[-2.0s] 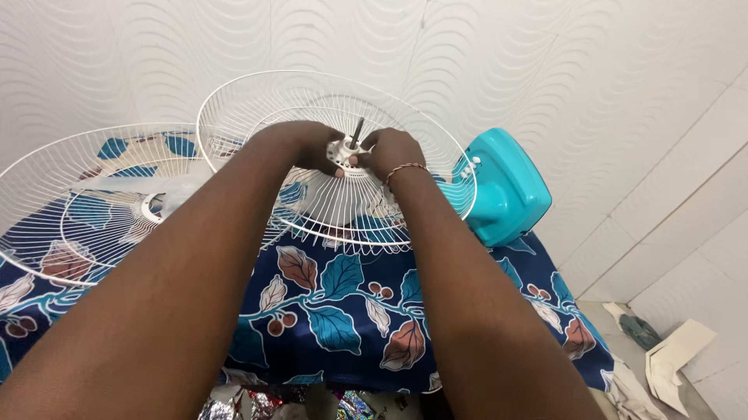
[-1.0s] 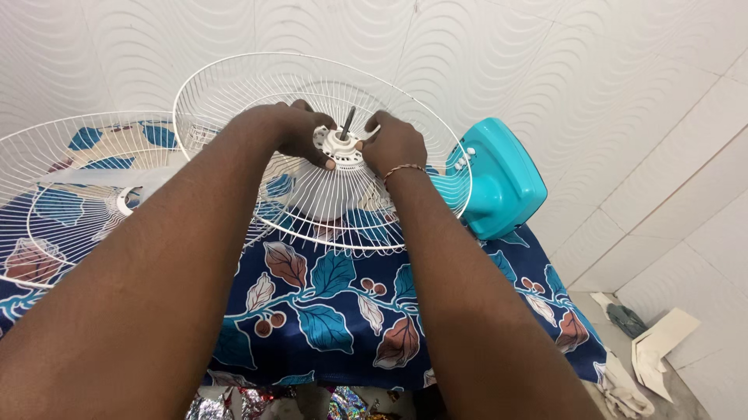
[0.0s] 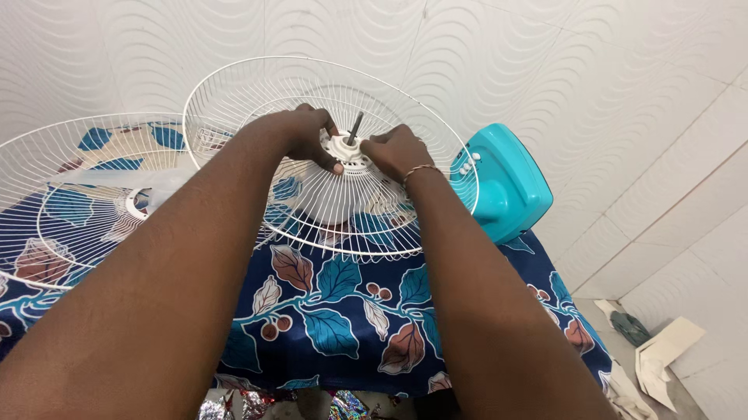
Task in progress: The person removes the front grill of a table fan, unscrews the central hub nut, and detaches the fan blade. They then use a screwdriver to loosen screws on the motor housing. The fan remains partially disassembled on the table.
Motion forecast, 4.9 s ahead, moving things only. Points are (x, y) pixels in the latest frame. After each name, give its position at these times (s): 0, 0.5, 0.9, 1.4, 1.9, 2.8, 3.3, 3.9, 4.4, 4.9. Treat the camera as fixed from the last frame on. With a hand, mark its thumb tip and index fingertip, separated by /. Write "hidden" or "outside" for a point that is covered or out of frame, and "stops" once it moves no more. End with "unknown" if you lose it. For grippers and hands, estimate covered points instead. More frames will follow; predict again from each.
left hand: (341, 178)/(331, 136) (340, 180)/(329, 136) (341, 179)/(332, 138) (344, 177)/(333, 137) (340, 177)/(328, 135) (339, 174)/(325, 140) (341, 173)/(338, 121) (338, 175)/(345, 132) (337, 173)/(333, 132) (345, 174)/(327, 136)
right hand: (361, 148)/(376, 143) (352, 167)/(374, 145) (409, 142)/(409, 144) (396, 139)/(399, 141) (354, 164)/(367, 149) (352, 155)/(357, 145) (366, 152)/(363, 146) (362, 149)/(357, 143) (358, 154)/(368, 142) (342, 158)/(369, 149)

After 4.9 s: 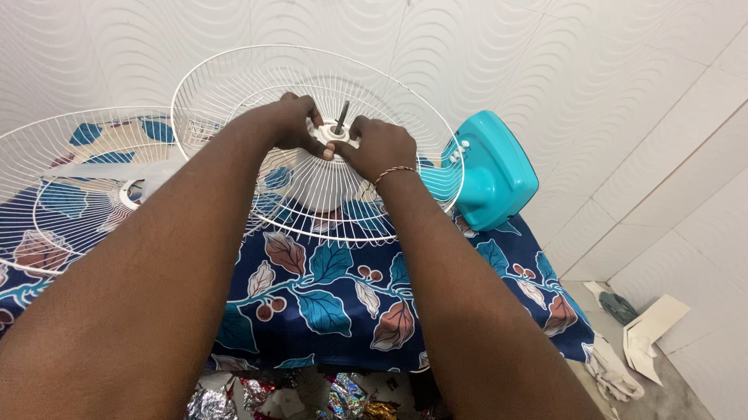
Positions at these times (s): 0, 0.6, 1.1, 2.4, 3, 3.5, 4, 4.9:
right hand: (329, 147)/(356, 137) (352, 134)/(344, 127) (359, 133)/(356, 133) (362, 131)/(356, 130) (349, 133)/(350, 128) (360, 129)/(359, 127) (350, 136)/(356, 119) (351, 140)/(352, 130)

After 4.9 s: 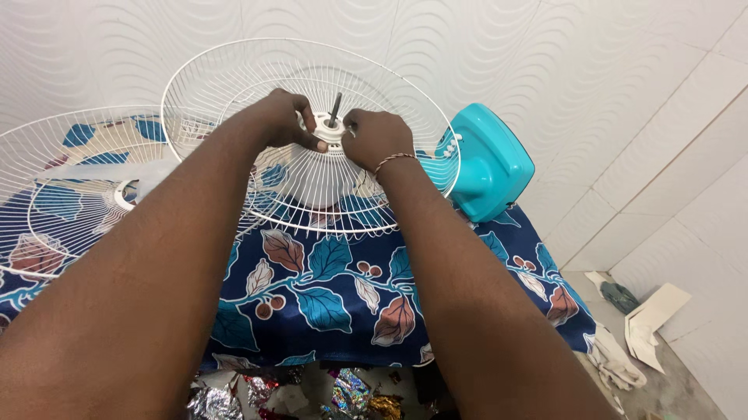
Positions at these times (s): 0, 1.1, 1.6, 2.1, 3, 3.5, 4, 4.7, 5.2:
left hand: (325, 154)/(306, 135) (327, 151)/(310, 135) (327, 154)/(315, 117) (324, 152)/(318, 105) (320, 150)/(315, 104) (320, 149)/(307, 128) (322, 151)/(310, 131) (323, 149)/(309, 116) (326, 148)/(307, 99)
right hand: (346, 133)/(346, 123) (352, 128)/(350, 121) (351, 124)/(352, 123) (349, 127)/(350, 123) (339, 129)/(346, 121) (341, 126)/(355, 106) (333, 133)/(352, 116) stops

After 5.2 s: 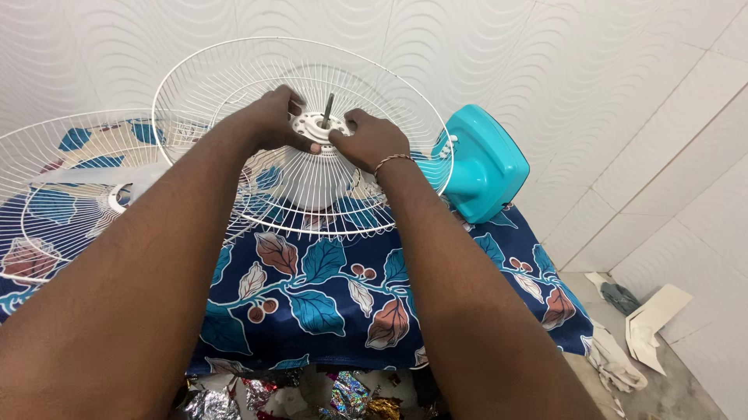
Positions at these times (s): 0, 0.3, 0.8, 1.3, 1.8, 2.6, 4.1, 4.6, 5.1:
white plastic hub nut: (323, 127) (323, 127) (330, 133) (325, 131) (332, 132) (334, 129) (129, 50) (205, 192) (217, 211)
left hand: (321, 154)/(302, 106) (320, 155)/(298, 115) (324, 145)/(310, 123) (318, 142)/(315, 127) (325, 136)/(315, 124) (336, 143)/(319, 122) (167, 53)/(149, 72) (224, 206)/(219, 179) (212, 162)/(202, 164)
right hand: (334, 138)/(350, 120) (337, 144)/(351, 122) (332, 153)/(346, 130) (330, 155)/(342, 128) (333, 158)/(345, 123) (321, 162)/(347, 133) (326, 152)/(352, 132) stops

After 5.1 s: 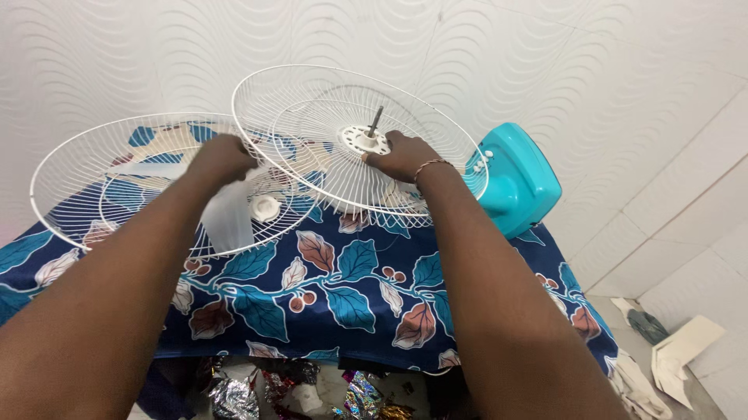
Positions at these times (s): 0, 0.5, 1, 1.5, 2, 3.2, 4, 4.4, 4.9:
white wire fan grill with perforated hub: (363, 141) (366, 143) (371, 140) (370, 136) (372, 97) (221, 130) (206, 172) stops
left hand: (261, 163)/(251, 165) (259, 95)/(263, 116) (258, 105)/(263, 118) (253, 96)/(257, 105) (240, 64)/(249, 75) (68, 150)/(84, 151) (49, 182)/(39, 180) (42, 174)/(34, 169) (151, 140)/(137, 131)
right hand: (366, 161)/(390, 144) (370, 162)/(392, 141) (456, 164)/(482, 153) (492, 162)/(493, 172) (513, 125)/(497, 133) (354, 124)/(363, 115) (331, 159)/(337, 128) (331, 161)/(337, 130) (349, 167)/(346, 138)

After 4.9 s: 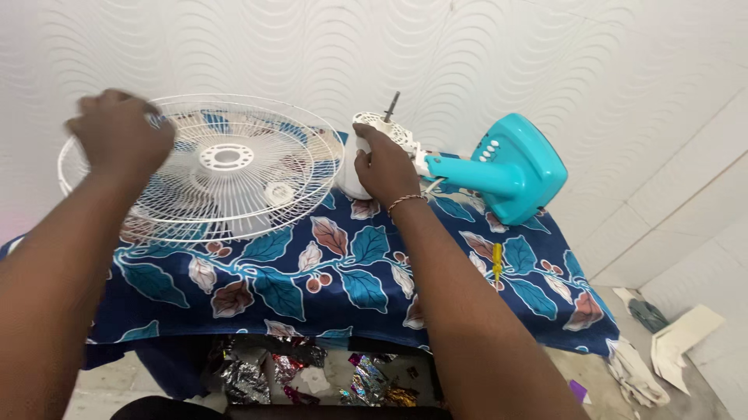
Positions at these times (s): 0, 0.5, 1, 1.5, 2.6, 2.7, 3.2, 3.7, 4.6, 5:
yellow-handled screwdriver: (497, 264) (497, 264) (480, 227) (467, 199) (420, 99) (415, 102) (418, 100) (414, 103) stops
left hand: (166, 127)/(153, 119) (362, 122)/(355, 91) (394, 138)/(377, 108) (393, 147)/(374, 105) (402, 161)/(376, 130) (400, 160)/(377, 129) (402, 167)/(382, 125) stops
right hand: (361, 154)/(357, 126) (434, 181)/(433, 174) (463, 237)/(490, 222) (466, 200)/(464, 199) (412, 88)/(427, 73) (406, 94)/(425, 72) (419, 91)/(434, 71) (416, 98)/(427, 76) (402, 92)/(417, 75) (399, 97)/(414, 78)

